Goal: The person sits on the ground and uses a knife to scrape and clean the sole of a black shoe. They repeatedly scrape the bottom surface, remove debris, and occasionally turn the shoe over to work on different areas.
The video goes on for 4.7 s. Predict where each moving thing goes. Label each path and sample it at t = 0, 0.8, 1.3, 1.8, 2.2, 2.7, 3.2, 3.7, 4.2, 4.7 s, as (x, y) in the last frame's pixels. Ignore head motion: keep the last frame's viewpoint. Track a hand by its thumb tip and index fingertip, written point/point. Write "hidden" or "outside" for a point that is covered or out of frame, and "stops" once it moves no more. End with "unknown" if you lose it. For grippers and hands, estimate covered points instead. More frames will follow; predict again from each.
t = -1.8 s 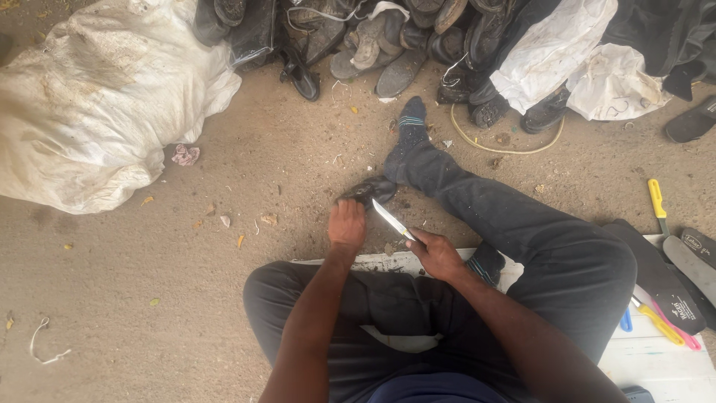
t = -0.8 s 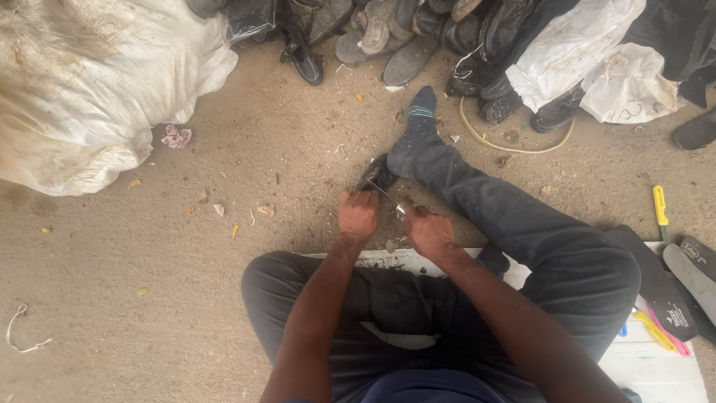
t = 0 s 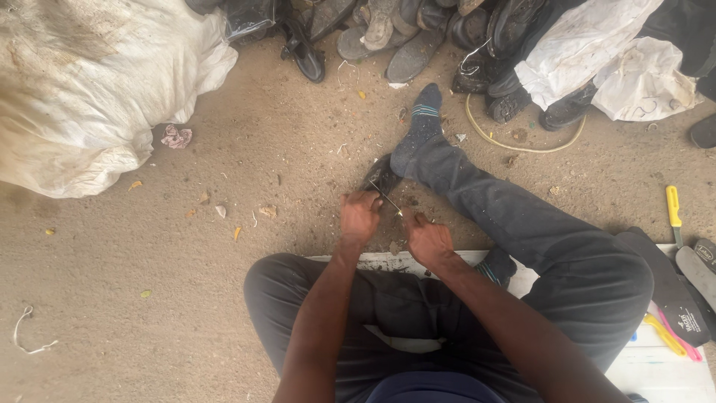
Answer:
knife with steel blade: (396, 207) (395, 211) (409, 242) (418, 247) (416, 248) (409, 234) (408, 240) (403, 238) (414, 220) (420, 221)
small black shoe: (379, 180) (379, 180) (389, 188) (401, 193) (402, 193) (408, 198) (413, 201) (415, 202) (381, 201) (390, 191)
left hand: (379, 201)/(378, 196) (379, 200)/(381, 196) (399, 205)/(396, 201) (410, 203)/(408, 199) (410, 202)/(409, 199) (413, 199)/(412, 197) (395, 215)/(400, 212) (410, 204)/(404, 200) (402, 199)/(393, 204) (401, 186)/(396, 200)
right hand: (408, 227)/(406, 208) (400, 224)/(396, 225) (410, 254)/(413, 252) (417, 253)/(418, 248) (413, 254)/(415, 250) (406, 243)/(404, 240) (408, 248)/(409, 242) (397, 246)/(394, 249) (416, 230)/(417, 225) (426, 234)/(424, 220)

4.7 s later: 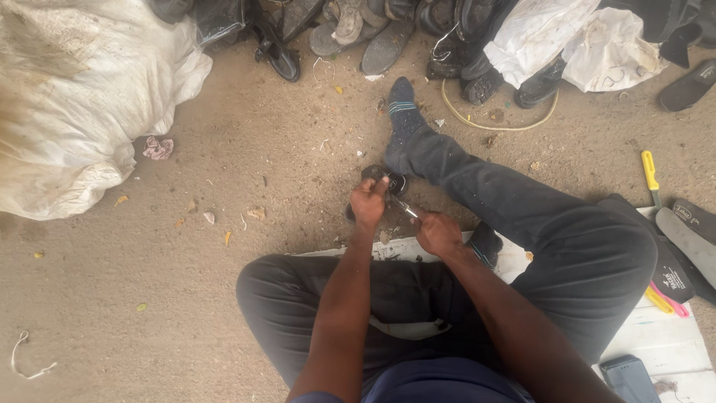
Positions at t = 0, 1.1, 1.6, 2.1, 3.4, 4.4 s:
knife with steel blade: (408, 209) (398, 236) (391, 241) (387, 276) (395, 205) (392, 220)
small black shoe: (376, 182) (380, 186) (382, 182) (386, 191) (391, 194) (391, 209)
left hand: (386, 176)/(383, 191) (360, 166)/(363, 173) (389, 201)/(367, 195) (390, 194)/(375, 193) (379, 202)/(365, 199) (373, 243)/(366, 242)
right hand: (415, 221)/(412, 208) (405, 250)/(405, 237) (393, 251)/(395, 248) (389, 274)/(388, 269) (398, 217)/(397, 209) (414, 235)/(408, 221)

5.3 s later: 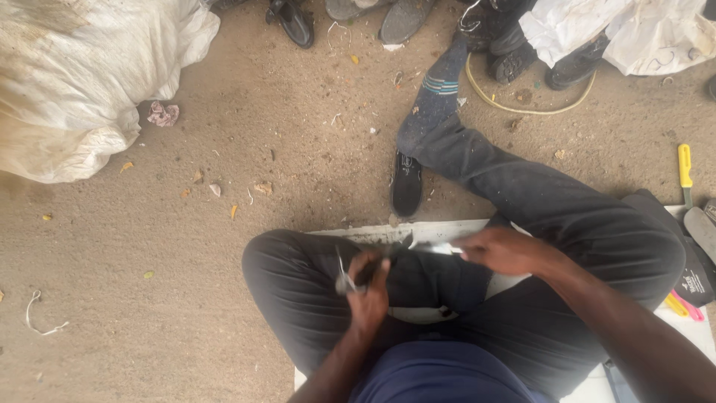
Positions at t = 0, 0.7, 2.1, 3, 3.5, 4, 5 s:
knife with steel blade: (441, 249) (424, 200) (414, 192) (411, 208) (422, 182) (432, 189) (415, 185)
small black shoe: (406, 185) (401, 173) (140, 60) hidden hidden hidden hidden
black leather shoe: (293, 22) (293, 22) (293, 22) (323, 149) (346, 156) (385, 141) (381, 146)
left hand: (385, 265)/(379, 260) (391, 178)/(378, 168) (163, 107)/(157, 109) (345, 143)/(335, 143) (333, 161)/(324, 153) (390, 158)/(383, 156) (380, 163)/(375, 165)
right hand: (459, 247)/(448, 237) (435, 216)/(432, 201) (427, 213)/(429, 194) (422, 224)/(422, 208) (433, 204)/(436, 185) (438, 205)/(440, 186) (419, 193)/(416, 178)

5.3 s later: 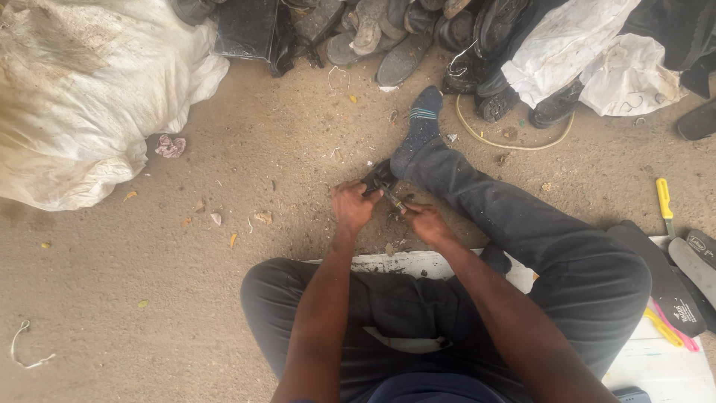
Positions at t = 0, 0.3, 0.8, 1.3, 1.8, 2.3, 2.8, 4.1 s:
knife with steel blade: (398, 204) (399, 214) (396, 212) (385, 217) (394, 244) (411, 248) stops
black leather shoe: (377, 179) (377, 179) (376, 179) (376, 181) (384, 190) (401, 209) (404, 208) (409, 206)
left hand: (381, 193)/(368, 199) (376, 188)/(368, 195) (376, 190)/(367, 196) (374, 189)/(365, 198) (387, 193)/(377, 210) (393, 197)/(396, 203) (387, 191)/(393, 193) (411, 209)/(407, 206)
right hand: (397, 213)/(396, 203) (406, 220)/(402, 216) (401, 217)/(393, 220) (384, 229)/(383, 224) (392, 252)/(393, 248) (411, 258)/(413, 251) (408, 250)/(409, 246) (403, 250)/(399, 248)

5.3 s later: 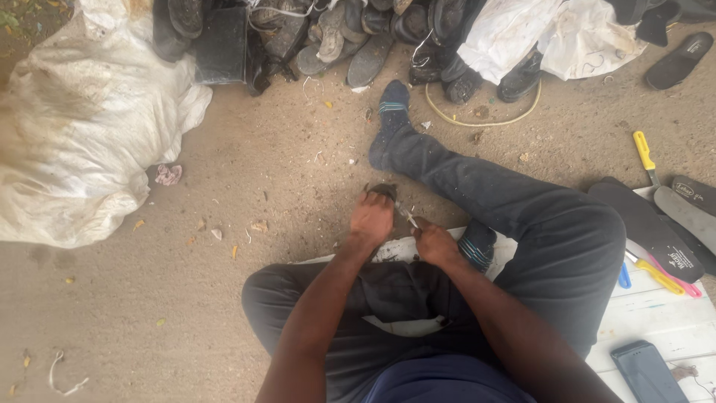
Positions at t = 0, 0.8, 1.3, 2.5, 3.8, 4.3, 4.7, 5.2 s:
knife with steel blade: (407, 216) (404, 213) (406, 228) (399, 203) (405, 250) (395, 257) (421, 250) (393, 194)
black leather shoe: (381, 196) (383, 214) (382, 214) (376, 197) (375, 198) (376, 198) (379, 202) (378, 208)
left hand: (391, 207)/(388, 204) (391, 204)/(386, 202) (387, 202)/(383, 200) (379, 191)/(378, 193) (363, 187)/(362, 184) (353, 187)/(355, 183) (359, 214)/(331, 202) (351, 215)/(339, 209)
right hand: (410, 228)/(411, 222) (411, 229)/(411, 219) (413, 244)/(415, 234) (405, 215)/(406, 201) (406, 260)/(411, 260) (402, 276)/(407, 269) (423, 264)/(429, 253) (402, 215)/(414, 214)

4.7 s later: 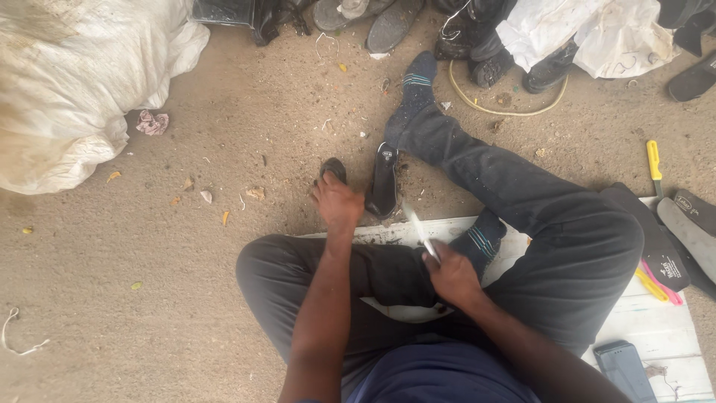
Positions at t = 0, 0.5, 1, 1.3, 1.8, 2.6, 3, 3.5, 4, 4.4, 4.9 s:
knife with steel blade: (423, 235) (398, 174) (620, 130) (399, 185) (375, 174) (384, 201) (434, 196) (476, 209) (452, 206) (402, 184) hidden
black leather shoe: (383, 181) (381, 188) (386, 173) (384, 171) (381, 167) (384, 175) (398, 151) (385, 168) (60, 88) hidden hidden
black leather shoe upper: hidden hidden hidden hidden hidden hidden (306, 213) (348, 206) (363, 201) (379, 195) hidden
left hand: (361, 192)/(332, 175) (352, 191)/(340, 183) (377, 177)/(373, 181) (375, 174)/(369, 187) (369, 180)/(365, 186) (380, 204)/(373, 208) (305, 212)/(285, 210) (386, 175)/(382, 178) outside/(55, 43) (358, 173)/(373, 177) (337, 189)/(336, 188)
right hand: (424, 250)/(430, 239) (406, 198)/(417, 197) (588, 155)/(578, 152) (412, 196)/(412, 188) (390, 191)/(386, 181) (406, 211)/(397, 200) (448, 220)/(449, 206) (479, 235)/(480, 221) (461, 228)/(463, 218) (388, 223)/(401, 215) outside

